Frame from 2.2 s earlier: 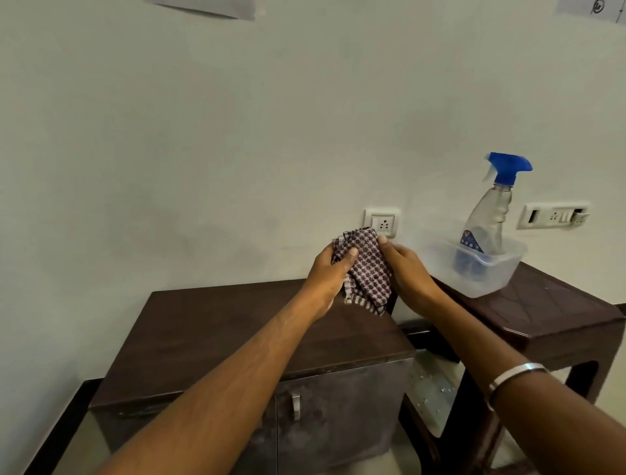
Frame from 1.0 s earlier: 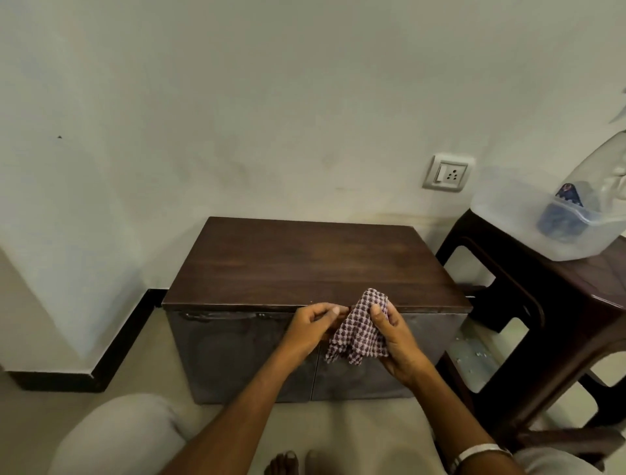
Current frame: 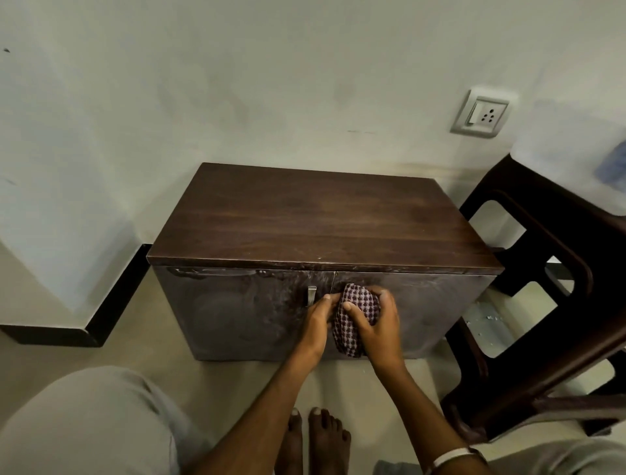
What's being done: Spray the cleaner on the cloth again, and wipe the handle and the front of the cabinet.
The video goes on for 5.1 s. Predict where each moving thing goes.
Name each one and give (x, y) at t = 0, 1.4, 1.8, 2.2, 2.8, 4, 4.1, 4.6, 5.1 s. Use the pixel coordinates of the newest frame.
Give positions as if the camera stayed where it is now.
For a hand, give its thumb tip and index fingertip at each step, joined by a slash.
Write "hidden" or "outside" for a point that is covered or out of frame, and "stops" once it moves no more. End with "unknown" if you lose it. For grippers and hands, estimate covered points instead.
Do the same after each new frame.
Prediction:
checkered cloth: (354, 317) (347, 314) (348, 315) (346, 315) (345, 326) (351, 340) stops
right hand: (347, 303)/(362, 290) (347, 300)/(356, 290) (347, 299)/(356, 288) (350, 297)/(358, 287) (348, 312)/(355, 300) (347, 326)/(357, 316) (347, 324)/(357, 315) (345, 323)/(355, 321) (349, 326)/(356, 323)

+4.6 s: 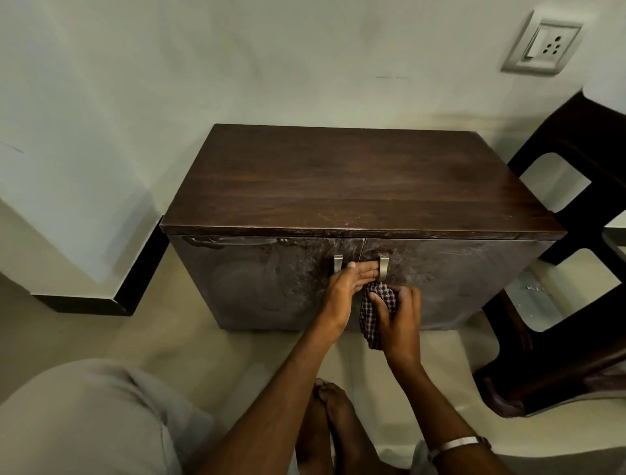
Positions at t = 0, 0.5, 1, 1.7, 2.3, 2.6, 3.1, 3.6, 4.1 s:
checkered cloth: (377, 313) (379, 313) (379, 300) (377, 280) (377, 288) (376, 309) (363, 322) (338, 295) (332, 292)
left hand: (351, 266)/(374, 270) (353, 267)/(376, 273) (353, 267)/(379, 271) (355, 266)/(376, 267) (355, 269)/(377, 270) (351, 269)/(374, 273) (336, 276)/(360, 283) (313, 268)/(330, 264) (307, 266)/(329, 268)
right hand: (375, 295)/(385, 292) (379, 298)/(387, 295) (380, 284)/(389, 278) (383, 265)/(390, 254) (379, 273)/(388, 260) (374, 295)/(384, 284) (361, 299)/(368, 292) (337, 277)/(346, 267) (334, 272)/(340, 262)

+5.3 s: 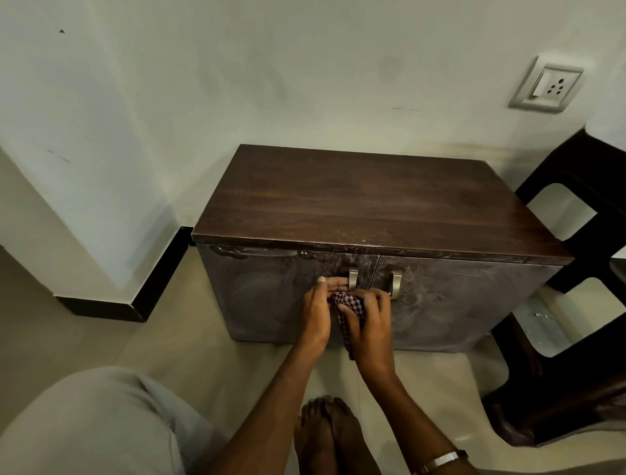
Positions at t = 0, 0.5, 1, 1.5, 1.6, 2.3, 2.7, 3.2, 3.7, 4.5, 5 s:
checkered cloth: (347, 315) (346, 312) (345, 319) (347, 320) (348, 320) (354, 307) (356, 294) (384, 297) (363, 275) (330, 221) (516, 236)
left hand: (321, 280)/(347, 283) (321, 280)/(346, 285) (322, 280)/(351, 286) (323, 279)/(351, 286) (322, 278)/(352, 287) (324, 277)/(352, 283) (323, 276)/(349, 285) (322, 279)/(350, 284) (325, 276)/(347, 284) (282, 211)/(289, 202) (368, 214)/(379, 209)
right hand: (345, 305)/(351, 293) (343, 306)/(352, 297) (344, 304)/(354, 297) (347, 305)/(356, 298) (347, 303)/(356, 297) (361, 289)/(365, 282) (364, 276)/(369, 268) (390, 278)/(395, 269) (365, 261)/(370, 248) (297, 226)/(303, 207) (486, 238)/(484, 222)

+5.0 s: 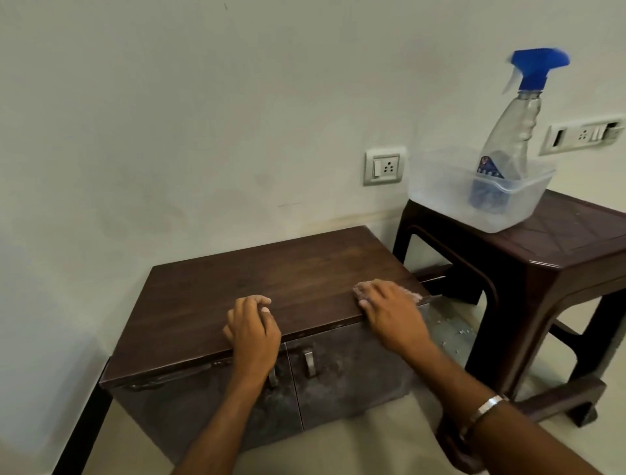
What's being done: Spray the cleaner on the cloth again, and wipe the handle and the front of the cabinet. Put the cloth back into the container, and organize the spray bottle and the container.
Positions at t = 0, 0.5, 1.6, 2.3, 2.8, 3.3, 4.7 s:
checkered cloth: (385, 292) (361, 304) (193, 356) (233, 327) (272, 287) (342, 240) (446, 116)
left hand: (262, 312)/(270, 306) (225, 308)/(233, 304) (164, 318)/(170, 311) (230, 291)/(224, 291) (258, 263)/(259, 251) (322, 215)/(321, 210) (427, 182)/(428, 156)
right hand: (364, 300)/(362, 285) (334, 309)/(336, 293) (171, 335)/(183, 319) (223, 306)/(231, 290) (275, 256)/(274, 269) (334, 228)/(336, 221) (444, 108)/(449, 82)

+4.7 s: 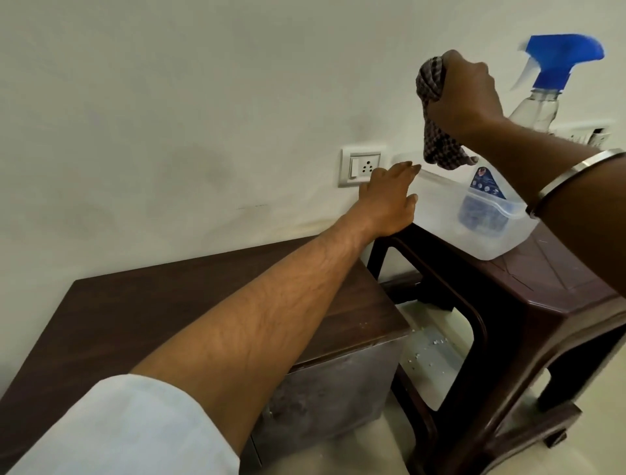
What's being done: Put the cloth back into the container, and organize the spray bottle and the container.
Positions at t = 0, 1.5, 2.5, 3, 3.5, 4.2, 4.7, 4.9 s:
checkered cloth: (439, 116) (445, 199) (475, 204) stops
spray bottle with blue trigger: (523, 127) (523, 127) (527, 141) (526, 140) (531, 140) (547, 140) (550, 142) (553, 143)
clear plastic container: (469, 211) (466, 213) (483, 208) (484, 207) (487, 206) (497, 205) stops
left hand: (412, 195)/(414, 162) (408, 215)/(424, 170) (431, 223)/(428, 170) (447, 219)/(429, 168) (465, 221)/(434, 166) (495, 232)/(444, 164) (503, 238)/(441, 169) (505, 240)/(447, 172)
right hand: (436, 104)/(444, 72) (432, 185)/(436, 190) (494, 166)/(526, 146) (489, 175)/(524, 153) (491, 176)/(530, 156) (504, 175)/(544, 158) (505, 177)/(541, 172) (508, 177)/(550, 165)

